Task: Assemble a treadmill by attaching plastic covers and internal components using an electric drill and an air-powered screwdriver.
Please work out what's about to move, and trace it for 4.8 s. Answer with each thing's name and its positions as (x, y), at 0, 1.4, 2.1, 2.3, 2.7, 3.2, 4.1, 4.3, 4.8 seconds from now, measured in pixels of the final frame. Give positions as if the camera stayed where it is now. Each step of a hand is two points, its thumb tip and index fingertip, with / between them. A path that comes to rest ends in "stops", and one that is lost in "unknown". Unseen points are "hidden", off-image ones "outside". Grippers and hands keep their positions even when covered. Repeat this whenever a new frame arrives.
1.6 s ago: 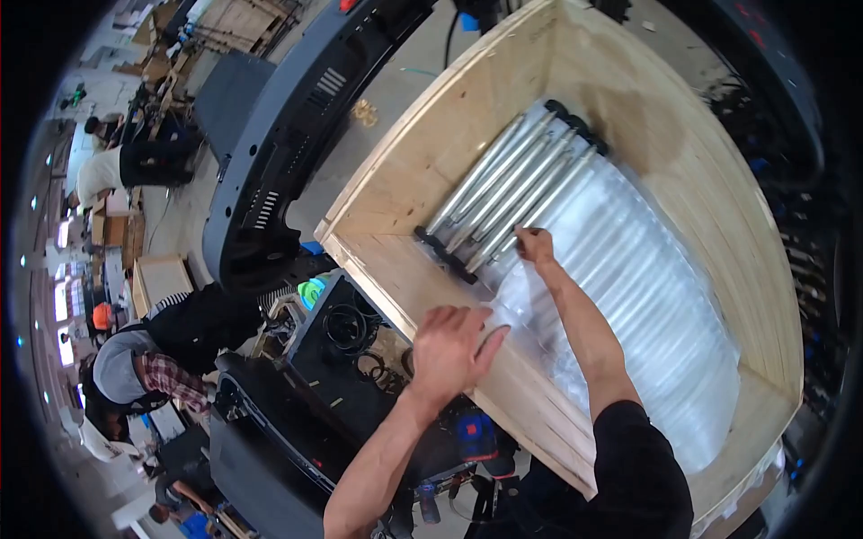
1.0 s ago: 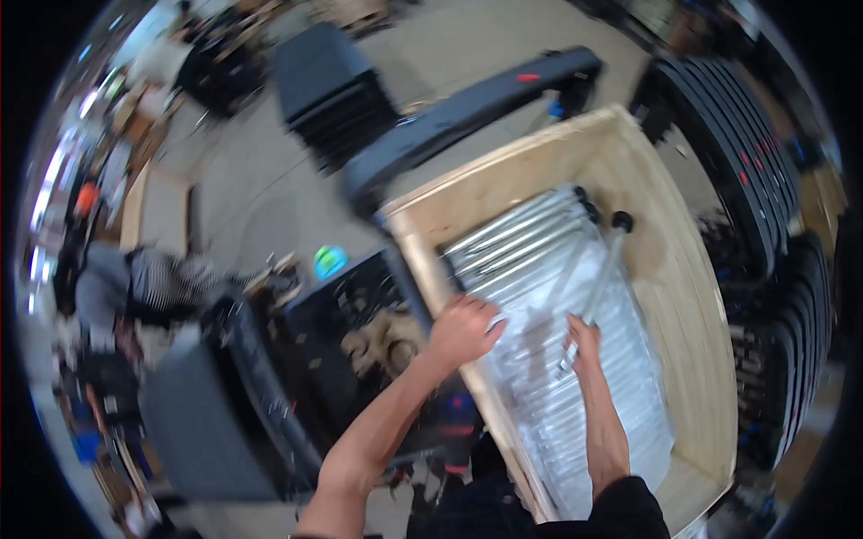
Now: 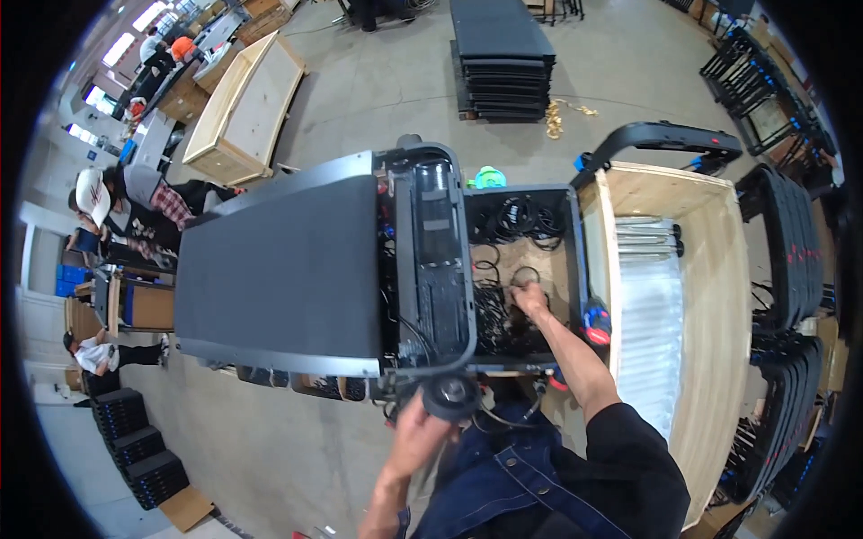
metal roller with black pulley: (446, 404) (440, 444) (332, 340) (336, 195) (325, 164) (296, 180) (366, 159) (369, 159) (376, 156)
black rubber drive belt: (525, 278) (437, 441) hidden hidden hidden hidden hidden hidden hidden
left hand: (449, 414)/(458, 396) (444, 444)/(442, 401) (422, 273)/(411, 255) (380, 191)/(374, 184) (336, 195)/(329, 186) (323, 330)/(318, 326) (404, 381)/(399, 381) (395, 381)/(391, 382) (410, 367)/(394, 368)
right hand: (512, 288)/(515, 290) (464, 438)/(483, 436) (417, 291)/(424, 251) (417, 154)/(433, 161) (384, 112)/(406, 131) (306, 166)/(339, 169) (385, 150)/(410, 158) (394, 149)/(410, 161) (395, 143)/(413, 153)

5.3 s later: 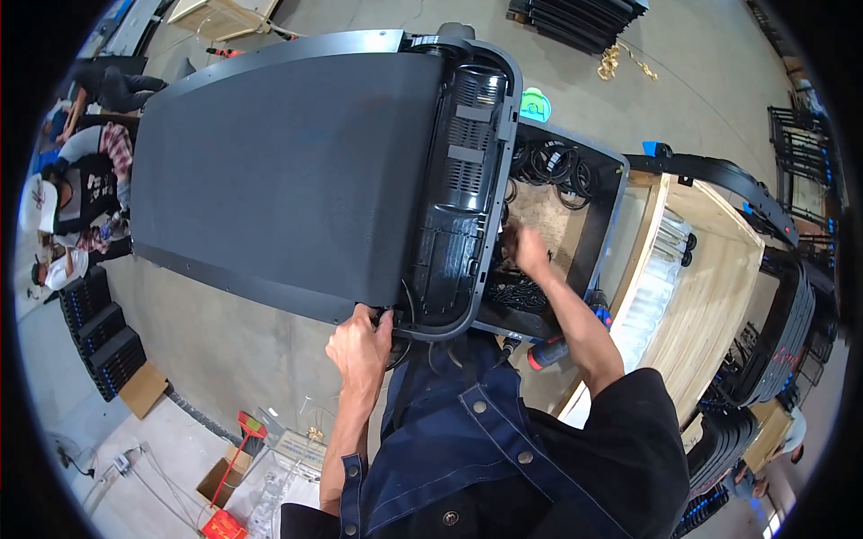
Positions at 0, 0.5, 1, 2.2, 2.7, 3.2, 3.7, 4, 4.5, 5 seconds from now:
blue cordless drill with long bit: (595, 310) (595, 310) (595, 310) (595, 310) (583, 364) (516, 381) (522, 375) (528, 368) (532, 353) (532, 343)
left hand: (388, 314)/(373, 315) (365, 325)/(360, 315) (388, 301)/(392, 299) (379, 307)/(385, 297) (378, 308)/(381, 298) (381, 310)/(385, 301) (382, 310)/(385, 301) (381, 310)/(387, 300) (374, 318)/(393, 299) (293, 238)/(275, 209)
right hand: (516, 232)/(516, 233) (518, 253)/(520, 250) (433, 326)/(440, 322) (497, 342)/(509, 335) (555, 356)/(578, 351) (488, 397)/(499, 376) (496, 392)/(503, 374) (506, 387)/(509, 374) (510, 379)/(510, 362) (513, 369)/(514, 349)

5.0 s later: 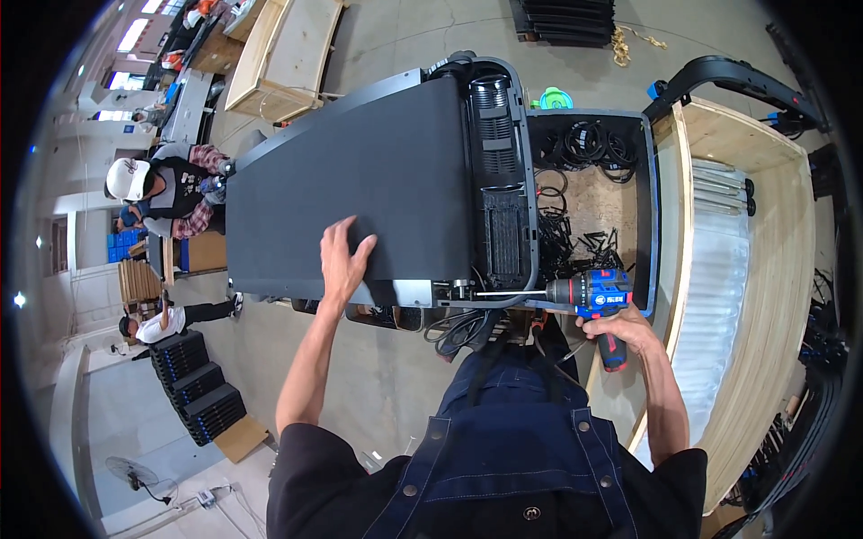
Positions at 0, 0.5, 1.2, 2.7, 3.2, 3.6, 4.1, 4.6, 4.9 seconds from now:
black treadmill deck: (378, 195) (378, 195) (378, 195) (356, 170) (358, 179) (294, 224) (356, 117) (412, 201) (416, 198)
blue cordless drill with long bit: (597, 294) (672, 287) (663, 266) stops
left hand: (373, 238)/(357, 218) (347, 258)/(335, 246) (373, 267)/(354, 246) (320, 290)/(297, 265) (313, 299)/(291, 274) (186, 319)/(160, 305) (151, 145)/(150, 132) (298, 118)/(302, 117) (261, 197)/(262, 186)
right hand: (587, 330)/(586, 312) (643, 301)/(658, 289) (508, 317)/(518, 302) (366, 271)/(368, 265) (366, 276)/(365, 274) (215, 399)/(224, 330) (423, 190)/(410, 173) (425, 289)/(413, 273) (426, 308)/(417, 300)

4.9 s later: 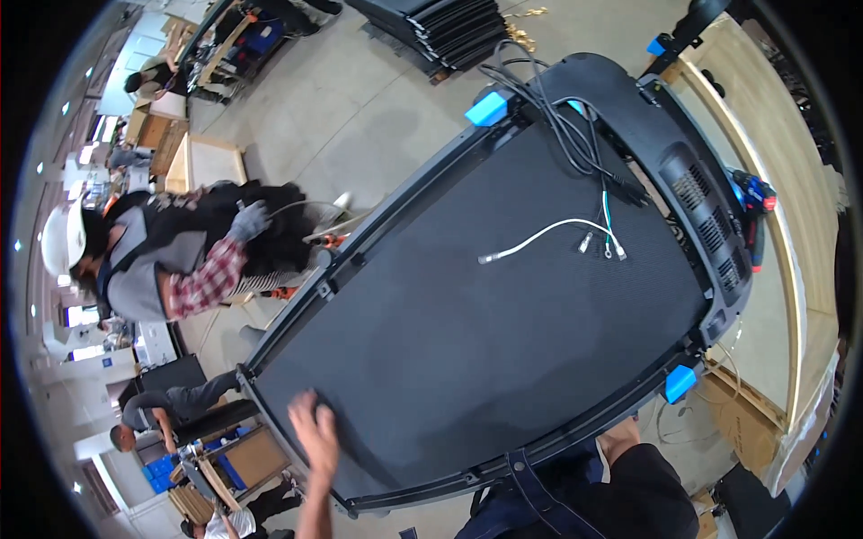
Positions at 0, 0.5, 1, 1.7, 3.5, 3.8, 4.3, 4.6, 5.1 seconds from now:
black treadmill deck: (499, 296) (479, 302) (456, 308) (449, 290) stops
blue cordless drill with short bit: (624, 381) (624, 381) (624, 381) (624, 372) (678, 430) (708, 403) (729, 375) (732, 378) (710, 356)
black L-shaped plastic bracket: hidden hidden (537, 349) (523, 308) (523, 308) (523, 308) (603, 391) (622, 379) (629, 353)
black L-shaped plastic bracket: hidden hidden (549, 329) (509, 270) stops
left hand: (322, 411)/(309, 395) (378, 480)/(361, 474) (371, 476)/(358, 469) (576, 403)/(570, 394) (581, 447)/(572, 429) (524, 350)/(507, 329) (599, 394)/(584, 399) (615, 389)/(608, 396) (625, 362)/(620, 363)
right hand: (592, 394)/(575, 394) (560, 383)/(556, 373) (564, 462)/(573, 434) (631, 394)/(647, 354) (667, 460)/(654, 435) (687, 441)/(678, 410) (712, 410)/(704, 382) (713, 412)/(708, 385) (720, 381)/(718, 359)

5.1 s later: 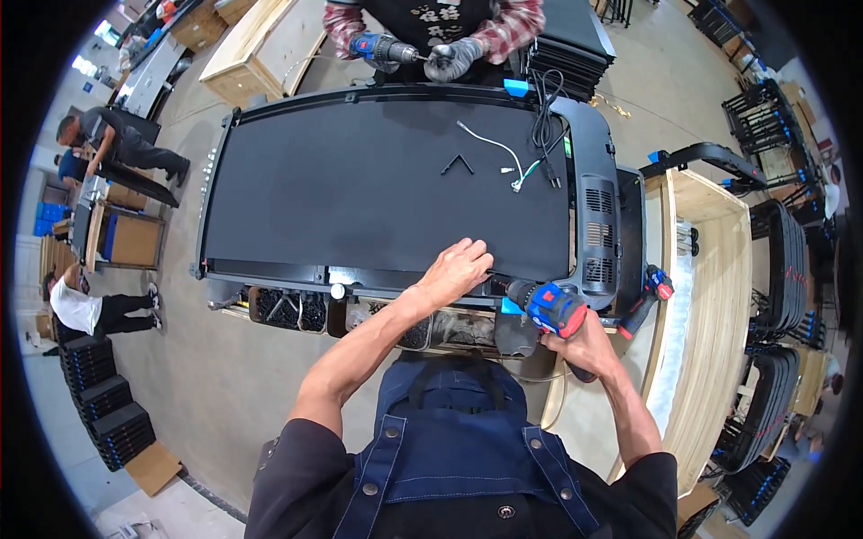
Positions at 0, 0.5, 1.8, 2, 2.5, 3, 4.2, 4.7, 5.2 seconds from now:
blue cordless drill with short bit: (550, 307) (539, 295) (528, 352) (529, 356) (506, 351) (512, 337) (533, 374) (538, 371) (539, 306)
left hand: (485, 276)/(481, 267) (484, 272)/(481, 268) (428, 343)/(427, 335) (423, 339)/(420, 335) (424, 325)/(427, 328) (431, 304)/(446, 310) (461, 307)/(472, 316) (472, 302)/(484, 317) (496, 304)/(511, 317)
right hand: (550, 337)/(556, 322) (546, 326)/(552, 313) (527, 384)/(534, 362) (526, 391)/(535, 369) (500, 381)/(503, 357) (501, 372)/(496, 347) (512, 394)/(523, 377) (520, 393)/(526, 373) (542, 337)/(546, 315)

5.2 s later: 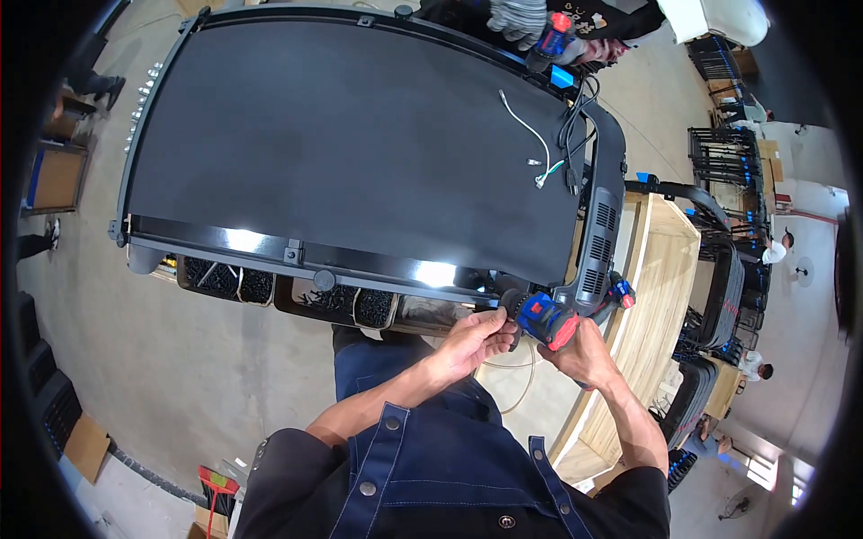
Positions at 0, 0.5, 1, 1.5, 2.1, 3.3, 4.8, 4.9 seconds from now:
black treadmill deck: (371, 151) (371, 151) (371, 151) (371, 151) (348, 139) (155, 340) (47, 194) (45, 215)
blue cordless drill with short bit: (543, 318) (513, 301) (539, 345) (440, 313) hidden hidden hidden hidden
left hand: (501, 309)/(511, 323) (583, 329)/(572, 316) (422, 300)/(409, 279) (323, 291)/(312, 258) (357, 289)/(325, 269) unknown
right hand: (544, 349)/(548, 327) (552, 346)/(551, 333) (549, 366)/(539, 330) (428, 333)/(445, 314) (385, 284)/(386, 272) (241, 230)/(208, 245) unknown

